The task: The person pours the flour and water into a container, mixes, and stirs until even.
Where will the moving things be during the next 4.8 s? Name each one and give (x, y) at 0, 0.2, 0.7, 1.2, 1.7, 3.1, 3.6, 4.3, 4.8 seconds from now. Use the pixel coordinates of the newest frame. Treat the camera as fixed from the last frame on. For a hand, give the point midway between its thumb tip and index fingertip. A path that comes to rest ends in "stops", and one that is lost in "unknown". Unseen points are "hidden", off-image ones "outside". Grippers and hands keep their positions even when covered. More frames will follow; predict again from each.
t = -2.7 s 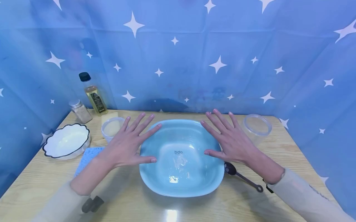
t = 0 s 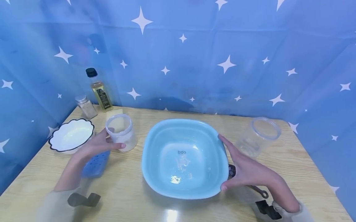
short plastic jar of flour: (121, 133) (121, 132) (126, 131) (120, 123) (127, 127) (162, 130) (166, 131) (169, 134) (172, 137)
left hand: (123, 134) (125, 133) (130, 132) (125, 126) (132, 128) (161, 130) (167, 132) (169, 134) (171, 138)

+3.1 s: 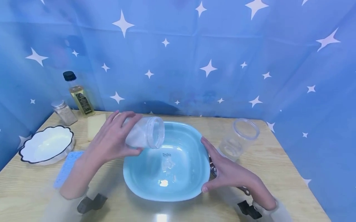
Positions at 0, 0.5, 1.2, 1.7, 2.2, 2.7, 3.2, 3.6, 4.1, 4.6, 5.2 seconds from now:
short plastic jar of flour: (145, 133) (148, 134) (152, 136) (154, 139) (158, 140) (159, 140) (161, 141) (161, 141) (162, 142) (162, 143) (165, 142)
left hand: (145, 134) (151, 135) (154, 137) (156, 141) (159, 141) (160, 143) (162, 144) (163, 142) (164, 140) (165, 142) (166, 140)

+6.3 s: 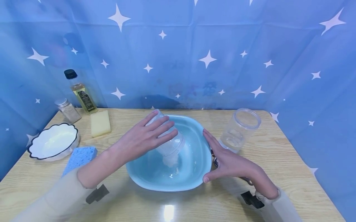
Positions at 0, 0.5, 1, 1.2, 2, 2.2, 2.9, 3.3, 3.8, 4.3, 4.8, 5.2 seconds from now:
short plastic jar of flour: (167, 136) (160, 134) (159, 134) (161, 136) (162, 137) (162, 136) (155, 133) (156, 130) (141, 116) (117, 111) (98, 115) (102, 125)
left hand: (170, 134) (163, 137) (162, 138) (163, 139) (166, 135) (165, 135) (160, 134) (159, 131) (144, 114) (120, 109) (101, 111) (103, 122)

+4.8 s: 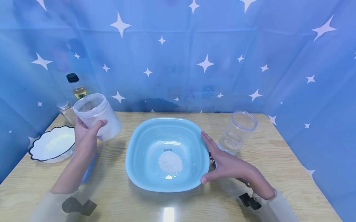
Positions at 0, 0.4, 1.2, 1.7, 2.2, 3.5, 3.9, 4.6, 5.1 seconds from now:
short plastic jar of flour: (98, 117) (103, 126) (109, 132) stops
left hand: (102, 113) (104, 124) (111, 130) (112, 133) (102, 132) (134, 138) (135, 143) (137, 144) (138, 144)

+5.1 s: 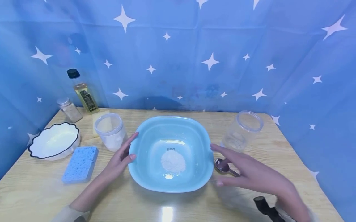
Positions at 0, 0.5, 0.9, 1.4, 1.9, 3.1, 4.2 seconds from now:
tall clear water jar: (242, 133) (242, 133) (241, 134) (238, 134) (241, 129) (218, 135) (213, 132)
right hand: (220, 162) (282, 139) (252, 131) (242, 129) (241, 125) (212, 134) (203, 134)

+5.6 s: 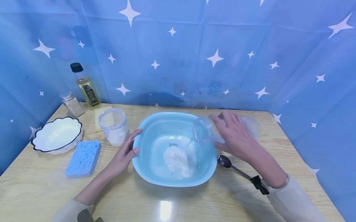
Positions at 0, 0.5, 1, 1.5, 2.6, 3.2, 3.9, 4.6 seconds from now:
tall clear water jar: (226, 129) (232, 136) (234, 138) (235, 140) (231, 139) (247, 123) (253, 121) (242, 123)
right hand: (215, 130) (220, 139) (222, 141) (223, 143) (219, 140) (247, 117) (259, 112) (249, 115)

